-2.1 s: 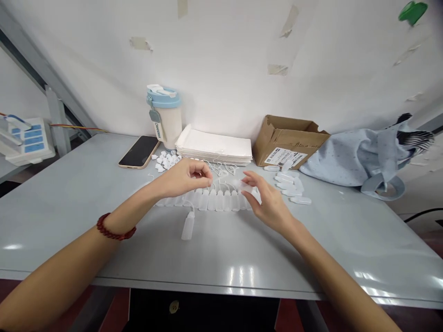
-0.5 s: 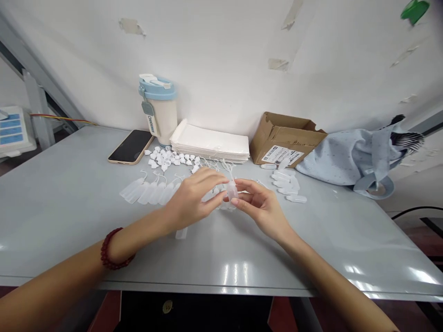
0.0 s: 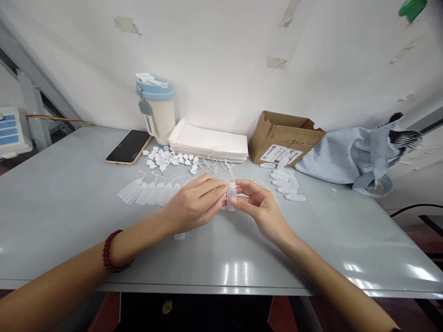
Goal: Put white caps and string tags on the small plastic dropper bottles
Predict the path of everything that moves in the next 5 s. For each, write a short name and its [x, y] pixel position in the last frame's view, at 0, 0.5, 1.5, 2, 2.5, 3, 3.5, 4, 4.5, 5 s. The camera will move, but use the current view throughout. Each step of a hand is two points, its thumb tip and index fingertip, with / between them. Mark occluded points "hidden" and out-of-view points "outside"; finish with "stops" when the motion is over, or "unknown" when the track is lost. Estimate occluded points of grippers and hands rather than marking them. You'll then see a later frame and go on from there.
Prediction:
small translucent dropper bottle: [231, 196] [226, 205] [193, 228] stops
white string tag: [230, 172] [226, 179] [197, 204] [195, 202] stops
left hand: [221, 196]/[232, 196] [222, 201]/[226, 204] [193, 239]/[189, 229] [192, 237]/[179, 234] [190, 236]/[178, 233] [192, 220]/[180, 216] [200, 160]/[204, 163] [216, 148]/[216, 151] [213, 144]/[214, 146] [216, 146]/[216, 149]
right hand: [232, 199]/[232, 185] [225, 205]/[228, 196] [203, 246]/[192, 220] [202, 248]/[194, 233] [201, 248]/[191, 225] [205, 241]/[195, 224] [260, 174]/[256, 174] [271, 168]/[265, 169] [283, 166]/[277, 165] [270, 169]/[264, 163]

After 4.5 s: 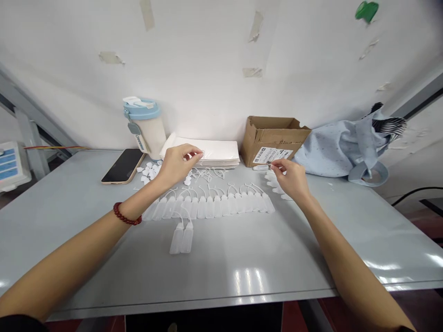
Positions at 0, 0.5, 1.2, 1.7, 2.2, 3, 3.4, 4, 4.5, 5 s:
small translucent dropper bottle: hidden hidden [231, 195] [225, 204] [220, 205] [224, 207] [223, 208] [221, 210] [199, 236] [199, 240]
white string tag: [205, 160] [207, 165] [202, 188] [205, 196] [208, 198] [214, 191] [219, 184] [219, 182] [202, 211] [201, 215]
left hand: [202, 154]/[204, 156] [205, 156]/[205, 159] [213, 188]/[212, 188] [216, 197]/[218, 198] [219, 203]/[225, 202] [218, 205]/[222, 204] [223, 216]/[224, 197] [223, 221]/[225, 203] [197, 247]/[202, 226] [196, 247]/[199, 230]
right hand: [274, 167]/[269, 166] [263, 170]/[257, 165] [231, 197]/[225, 186] [224, 208]/[217, 194] [222, 210]/[216, 198] [224, 202]/[220, 192] [222, 205]/[226, 199] [222, 204]/[222, 200] [202, 244]/[196, 227] [200, 252]/[194, 228]

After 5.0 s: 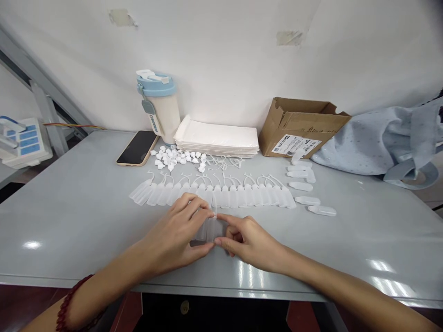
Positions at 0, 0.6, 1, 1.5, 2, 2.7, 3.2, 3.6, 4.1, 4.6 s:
small translucent dropper bottle: hidden hidden hidden hidden hidden hidden [299, 155] [300, 159] [255, 178] [251, 186]
white string tag: hidden hidden hidden hidden hidden [220, 155] [212, 174] [215, 180] [227, 187] [224, 184]
left hand: [211, 236]/[215, 220] [208, 234]/[213, 218] [209, 236]/[212, 218] [216, 228]/[211, 206] [217, 163]/[218, 166] [222, 152]/[221, 153] [220, 169]/[216, 169] [225, 173]/[222, 175] [236, 182]/[236, 184] [234, 177]/[234, 180]
right hand: [215, 242]/[208, 216] [216, 238]/[211, 214] [217, 237]/[211, 217] [225, 227]/[220, 220] [289, 160]/[290, 172] [307, 170]/[300, 170] [300, 160]/[296, 149] [303, 158]/[296, 152] [259, 180]/[257, 172] [252, 193]/[254, 183]

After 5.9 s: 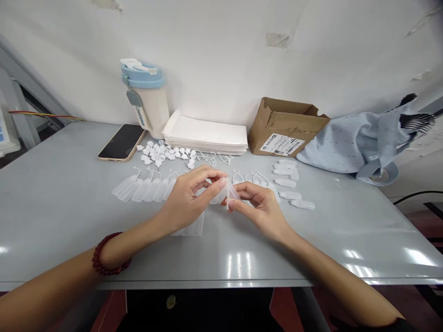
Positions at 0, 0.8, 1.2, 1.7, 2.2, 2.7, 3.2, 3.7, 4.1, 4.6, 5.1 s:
small translucent dropper bottle: [233, 193] [233, 210] [233, 208] [230, 204] [231, 197] [219, 209] [211, 221] stops
white string tag: [228, 193] [239, 196] [236, 190] [218, 181] [228, 173] [220, 186] hidden hidden hidden [210, 198] [210, 198]
left hand: [224, 181]/[227, 180] [235, 198]/[238, 207] [233, 195]/[238, 202] [230, 189]/[236, 197] [236, 211]/[236, 182] [223, 219]/[220, 200] [212, 230]/[206, 213] [210, 231]/[204, 218] [209, 232]/[202, 220] [209, 195]/[202, 195] [190, 163]/[191, 165]
right hand: [226, 201]/[226, 198] [235, 194]/[229, 195] [236, 188]/[239, 193] [233, 197]/[222, 197] [235, 189]/[226, 189] [223, 203]/[218, 198] [216, 218]/[213, 215] [215, 220]/[213, 216] [215, 221]/[213, 218] [216, 219]/[212, 213] [243, 199]/[239, 202]

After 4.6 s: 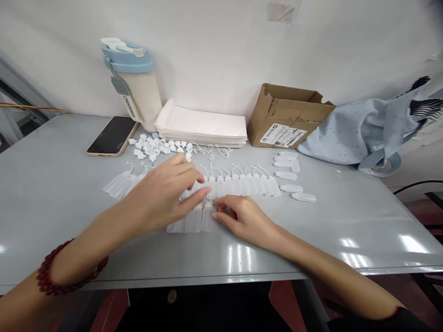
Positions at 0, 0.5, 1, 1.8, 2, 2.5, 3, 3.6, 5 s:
small translucent dropper bottle: hidden [294, 190] [294, 190] [294, 190] [294, 190] [290, 184] [285, 163] [238, 182] [234, 186]
white string tag: hidden hidden hidden [200, 149] [200, 144] [203, 133] [192, 143] [218, 173] [230, 162]
left hand: [206, 191]/[199, 190] [186, 156]/[187, 159] [190, 155]/[198, 158] [188, 155]/[198, 156] [192, 148]/[200, 148] [180, 148]/[198, 148] [189, 150]/[193, 149] [221, 173]/[223, 172] [226, 184]/[230, 180]
right hand: [214, 214]/[211, 209] [243, 194]/[239, 196] [298, 178]/[293, 181] [304, 194]/[299, 188] [302, 193]/[297, 188] [296, 190]/[292, 187] [282, 169]/[284, 167] [235, 190]/[233, 183] [226, 198]/[228, 178]

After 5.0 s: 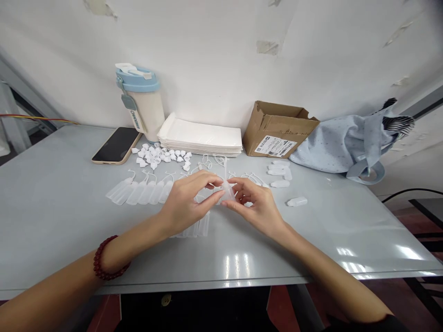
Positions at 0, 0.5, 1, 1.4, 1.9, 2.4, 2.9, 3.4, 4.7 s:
small translucent dropper bottle: [228, 191] [230, 192] [231, 197] [230, 196] [230, 200] [230, 203] [227, 201] [227, 206] [212, 220]
white string tag: [226, 170] [230, 169] [238, 173] [236, 169] [232, 171] [230, 176] [231, 175] [233, 181] [214, 197]
left hand: [222, 190]/[225, 186] [214, 200]/[234, 182] [232, 208]/[236, 186] [232, 207]/[234, 184] [230, 210]/[229, 185] [227, 211]/[234, 189] [227, 207]/[233, 189] [227, 218]/[233, 195] [215, 232]/[210, 214]
right hand: [222, 203]/[224, 184] [221, 202]/[227, 192] [220, 204]/[224, 192] [229, 191]/[226, 193] [235, 186]/[230, 198] [231, 190]/[228, 197] [233, 190]/[228, 193] [229, 193]/[227, 200] [223, 216]/[217, 220]

